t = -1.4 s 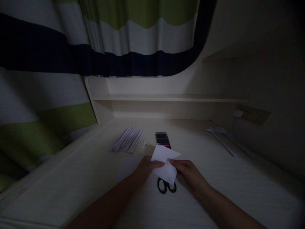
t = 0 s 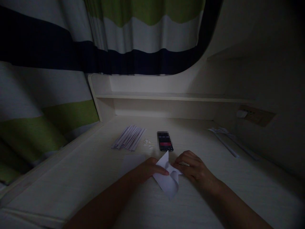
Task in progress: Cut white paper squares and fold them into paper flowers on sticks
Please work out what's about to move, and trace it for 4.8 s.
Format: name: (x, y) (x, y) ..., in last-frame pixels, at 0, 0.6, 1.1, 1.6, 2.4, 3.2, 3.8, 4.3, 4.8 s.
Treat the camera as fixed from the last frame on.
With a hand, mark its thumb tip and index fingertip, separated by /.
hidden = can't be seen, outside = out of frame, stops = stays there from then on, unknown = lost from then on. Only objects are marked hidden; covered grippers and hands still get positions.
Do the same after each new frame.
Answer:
white paper pinwheel flower: (168, 175) (167, 175) (166, 174) (166, 174) (167, 179) (169, 158) (173, 170) (172, 175) (170, 177)
left hand: (168, 175)/(169, 173) (168, 175)/(169, 173) (166, 172)/(169, 170) (167, 174)/(168, 170) (170, 181)/(168, 175) (169, 163)/(171, 161) (170, 172)/(171, 170) (169, 177)/(171, 175) (168, 179)/(169, 176)
right hand: (179, 169)/(170, 167) (175, 173)/(168, 173) (173, 172)/(169, 171) (177, 171)/(167, 171) (172, 180)/(170, 179) (172, 162)/(172, 163) (183, 149)/(180, 150) (177, 162)/(176, 161) (177, 174)/(171, 174)

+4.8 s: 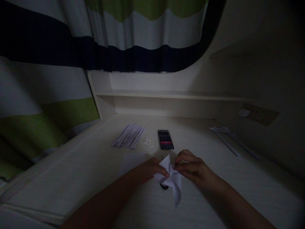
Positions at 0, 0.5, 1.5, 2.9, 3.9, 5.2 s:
white paper pinwheel flower: (171, 176) (171, 176) (172, 175) (172, 155) (176, 169) (171, 176)
left hand: (169, 177)/(170, 175) (169, 176)/(170, 174) (170, 178)/(171, 175) (173, 161)/(174, 159) (172, 172)/(172, 172) (170, 175)/(171, 174)
right hand: (179, 172)/(172, 172) (178, 176)/(171, 177) (174, 167)/(176, 169) (173, 159)/(171, 156) (180, 154)/(177, 154) (179, 176)/(173, 177)

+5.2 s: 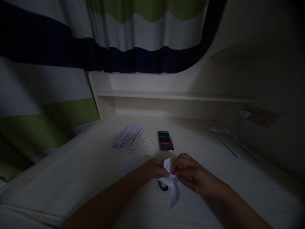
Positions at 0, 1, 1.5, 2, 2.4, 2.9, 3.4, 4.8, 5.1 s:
white paper pinwheel flower: (171, 177) (170, 176) (168, 159) (169, 162) (168, 161) (147, 144) (147, 143) (163, 158) (162, 159)
black-handled scissors: (165, 180) (165, 180) (165, 180) (165, 180) (165, 180) (168, 176) (169, 173) (188, 167) (186, 168)
left hand: (169, 177)/(170, 176) (169, 174)/(170, 172) (167, 159)/(168, 160) (169, 164)/(170, 166) (168, 162)/(166, 166) (147, 144)/(145, 146) (146, 144)/(144, 146) (164, 159)/(163, 163) (163, 159)/(163, 162)
right hand: (179, 177)/(172, 179) (181, 178)/(170, 176) (172, 160)/(173, 161) (171, 163)/(172, 164) (171, 162)/(172, 163) (169, 178)/(163, 168) (176, 177)/(166, 171) (176, 164)/(173, 165) (175, 166)/(170, 165)

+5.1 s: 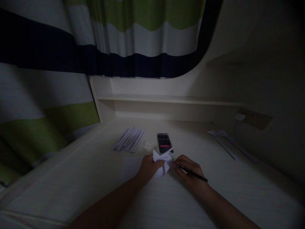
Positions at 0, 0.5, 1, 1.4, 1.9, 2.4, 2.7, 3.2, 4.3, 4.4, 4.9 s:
white paper pinwheel flower: (163, 161) (163, 162) (165, 163) (166, 161) (167, 167) (166, 162) (168, 161) (165, 166) (169, 161) (167, 164) (166, 164)
black-handled scissors: (186, 170) (185, 180) (187, 181) (186, 172) (189, 190) (186, 171) (187, 171) (189, 187) (190, 174) (190, 183) (188, 175)
left hand: (164, 162)/(163, 164) (164, 163)/(162, 168) (164, 165)/(163, 171) (164, 163)/(164, 166) (164, 170)/(163, 175) (163, 164)/(163, 168) (164, 165)/(166, 166) (163, 168)/(161, 174) (164, 166)/(165, 168) (163, 167)/(163, 172) (163, 166)/(162, 172)
right hand: (175, 167)/(170, 167) (174, 170)/(171, 173) (174, 172)/(172, 175) (173, 165)/(174, 171) (173, 178)/(172, 181) (173, 164)/(175, 170) (174, 165)/(175, 172) (174, 178)/(170, 177) (174, 168)/(173, 172) (174, 175)/(170, 175) (172, 169)/(170, 172)

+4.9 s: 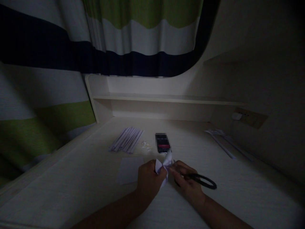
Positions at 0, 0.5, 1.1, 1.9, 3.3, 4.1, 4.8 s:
white paper pinwheel flower: (164, 165) (171, 162) (166, 163) (163, 164) (164, 163) (163, 162) (162, 161)
black-handled scissors: (187, 176) (182, 175) (189, 179) (184, 172) (188, 182) (190, 173) (192, 166)
left hand: (162, 168)/(161, 174) (166, 172)/(168, 166) (163, 167)/(163, 170) (162, 166)/(160, 171) (164, 162)/(164, 168) (163, 163)/(162, 168) (161, 162)/(160, 165)

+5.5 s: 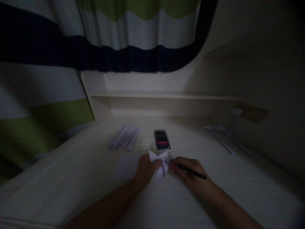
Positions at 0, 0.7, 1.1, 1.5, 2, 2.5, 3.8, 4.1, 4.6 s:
white paper pinwheel flower: (161, 161) (161, 163) (161, 163) (164, 158) (167, 157) (162, 164) (162, 161) (161, 166) (161, 160)
black-handled scissors: (183, 168) (183, 182) (184, 177) (182, 172) (181, 171) (185, 187) (184, 181) (184, 184) (179, 168)
left hand: (161, 161)/(159, 167) (160, 163)/(158, 167) (160, 162)/(160, 167) (158, 161)/(161, 160) (161, 163)/(164, 163) (160, 166)/(158, 171) (158, 162)/(159, 164) (159, 166)/(159, 170) (157, 161)/(158, 164)
right hand: (172, 167)/(168, 168) (173, 170)/(169, 175) (170, 169)/(171, 176) (170, 162)/(169, 172) (171, 161)/(170, 169) (172, 179)/(167, 179) (169, 173)/(162, 169) (170, 179)/(165, 176) (167, 160)/(165, 170)

